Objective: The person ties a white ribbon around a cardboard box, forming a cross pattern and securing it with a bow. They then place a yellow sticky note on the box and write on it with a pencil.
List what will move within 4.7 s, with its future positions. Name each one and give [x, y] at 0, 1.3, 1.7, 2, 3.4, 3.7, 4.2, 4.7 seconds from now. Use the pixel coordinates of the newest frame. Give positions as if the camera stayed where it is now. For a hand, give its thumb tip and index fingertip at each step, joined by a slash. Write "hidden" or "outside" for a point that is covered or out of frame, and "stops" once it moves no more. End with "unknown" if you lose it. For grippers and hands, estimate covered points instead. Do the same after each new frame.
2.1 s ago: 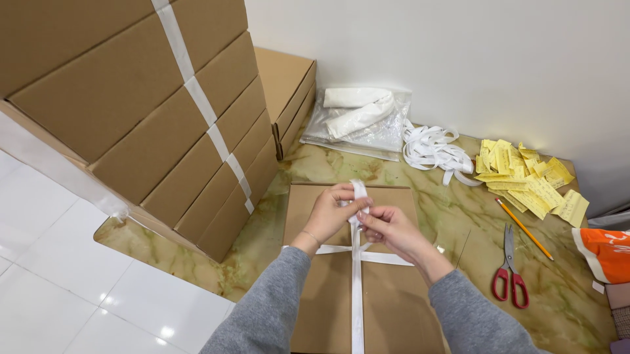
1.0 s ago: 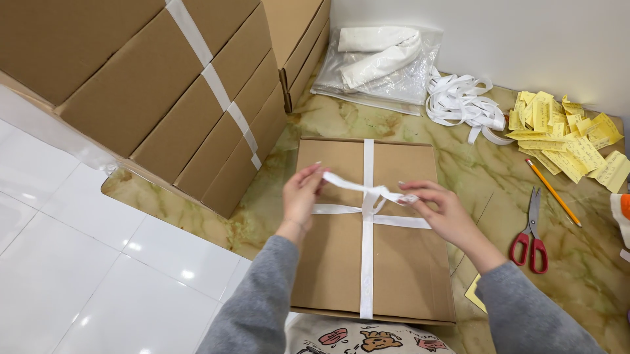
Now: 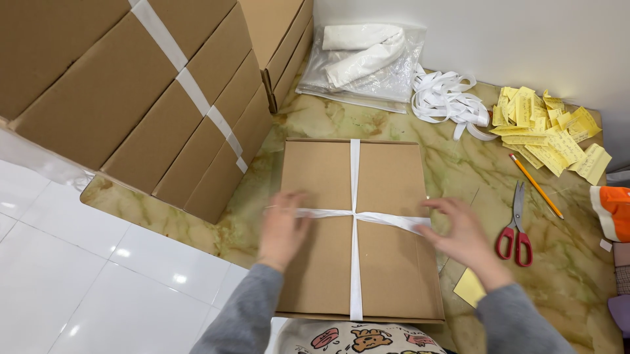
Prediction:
white ribbon: [355, 213] [356, 210] [357, 200] [358, 204] [356, 209] [356, 210] [355, 217] [355, 215]
left hand: [309, 216]/[307, 197] [339, 198]/[339, 199] [356, 195]/[355, 188] [357, 208]/[352, 190] [353, 214]/[352, 203] [352, 202]/[351, 206] [327, 216]/[324, 221] [339, 233]/[326, 218]
right hand: [419, 228]/[422, 205] [373, 200]/[369, 198] [361, 197]/[360, 188] [360, 194]/[367, 187] [359, 214]/[364, 217] [360, 213]/[360, 215] [376, 214]/[381, 214] [384, 229]/[386, 214]

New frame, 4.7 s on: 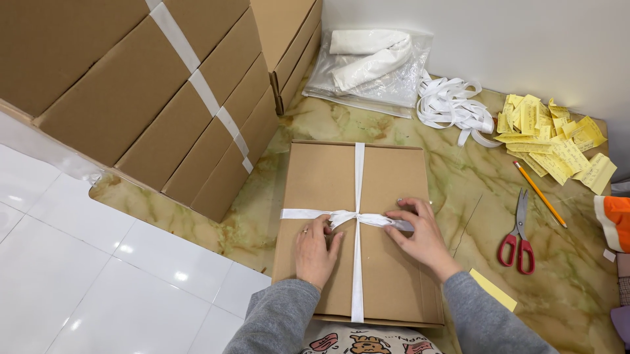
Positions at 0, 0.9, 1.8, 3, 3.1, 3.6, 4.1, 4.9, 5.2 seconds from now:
yellow sticky note: [493, 291] [493, 291] [493, 291] [493, 296] [504, 280] [452, 241] [404, 278] [393, 273] [396, 273]
orange-yellow pencil: [540, 194] [540, 194] [540, 194] [540, 194] [540, 194] [537, 188] [583, 202] [430, 263] [427, 265]
left hand: [341, 234]/[328, 218] [342, 244]/[340, 242] [339, 251]/[337, 240] [470, 285]/[467, 271] [480, 276]/[472, 265] [417, 250]/[414, 230] [382, 288]/[368, 278] [390, 301]/[384, 293] [383, 302]/[376, 301]
right hand: [386, 231]/[388, 216] [365, 231]/[365, 229] [382, 256]/[370, 243] [479, 301]/[502, 294] [506, 276]/[512, 273] [547, 212]/[552, 217] [544, 222]/[543, 217] [366, 265]/[385, 277] [365, 266]/[383, 278]

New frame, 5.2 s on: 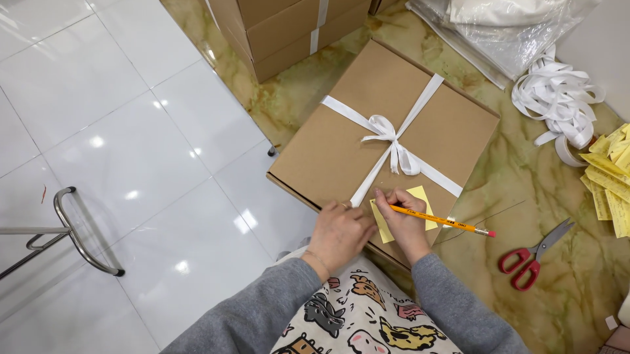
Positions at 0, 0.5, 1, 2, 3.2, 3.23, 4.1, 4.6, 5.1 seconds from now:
orange-yellow pencil: [440, 220] [445, 221] [447, 222] [447, 224] [498, 249] [495, 248] [444, 242] [454, 219] [451, 219]
left hand: [375, 228]/[370, 225] [360, 200]/[360, 197] [364, 205]/[365, 203] [364, 207]/[366, 205] [362, 208]/[366, 205] [362, 207]/[367, 206] [371, 215]/[372, 201] stops
right hand: [376, 193]/[387, 212] [381, 192]/[389, 212] [381, 193]/[390, 213] [389, 192]/[396, 214] [449, 187]/[448, 205] [443, 188]/[447, 201] [422, 191]/[431, 187] [398, 189]/[407, 209] [395, 189]/[405, 211]

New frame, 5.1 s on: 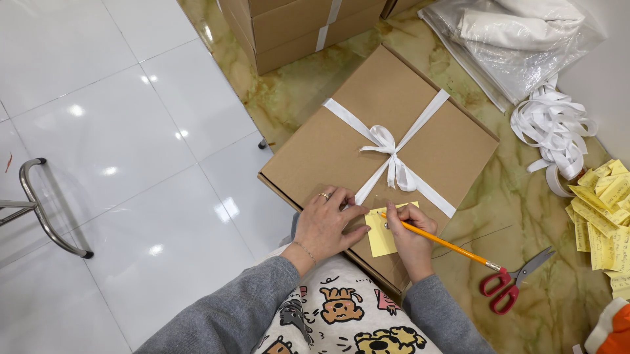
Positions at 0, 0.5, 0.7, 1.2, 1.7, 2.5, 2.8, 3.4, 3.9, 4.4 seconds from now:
orange-yellow pencil: [442, 242] [443, 242] [445, 243] [448, 245] [448, 245] [452, 244] [452, 246] [452, 246] [457, 247] [456, 248]
right hand: [389, 204]/[396, 228] [393, 203]/[399, 228] [395, 205]/[401, 229] [399, 206]/[405, 231] [399, 205]/[404, 229] [406, 206]/[410, 231] [409, 206]/[412, 231] [405, 205]/[407, 230] [414, 206]/[414, 229] [419, 207]/[418, 230]

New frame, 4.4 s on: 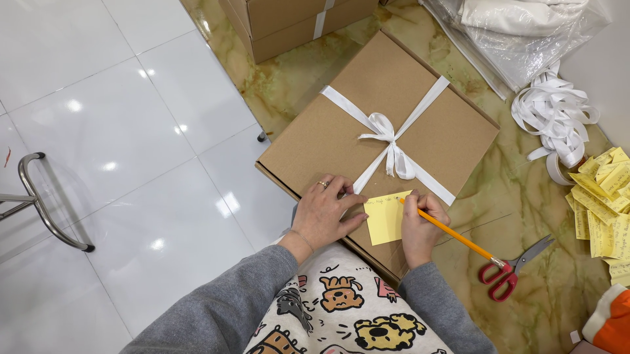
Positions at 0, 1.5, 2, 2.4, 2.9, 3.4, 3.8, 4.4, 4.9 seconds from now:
orange-yellow pencil: [455, 234] [459, 235] [430, 236] [434, 238] [434, 239] [441, 237] [442, 238] [426, 248] [438, 237]
right hand: [417, 194]/[417, 217] [417, 193]/[417, 216] [381, 200]/[385, 223] [384, 200]/[388, 224] [386, 200]/[391, 226] [388, 197]/[393, 222] [390, 198]/[394, 222] [379, 200]/[394, 202] [383, 198]/[391, 221]

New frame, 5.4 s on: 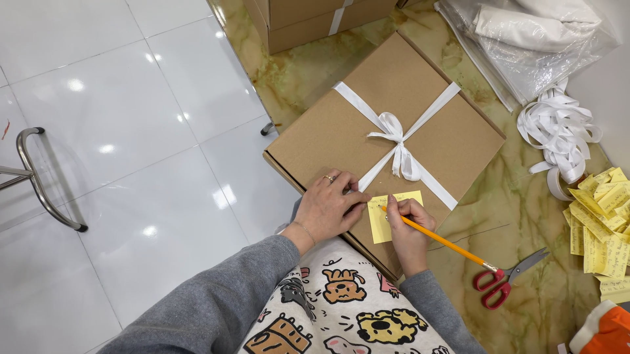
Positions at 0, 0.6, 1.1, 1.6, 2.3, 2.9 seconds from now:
right hand: [390, 198]/[396, 222] [395, 201]/[402, 227] [397, 200]/[401, 224] [400, 201]/[404, 227] stops

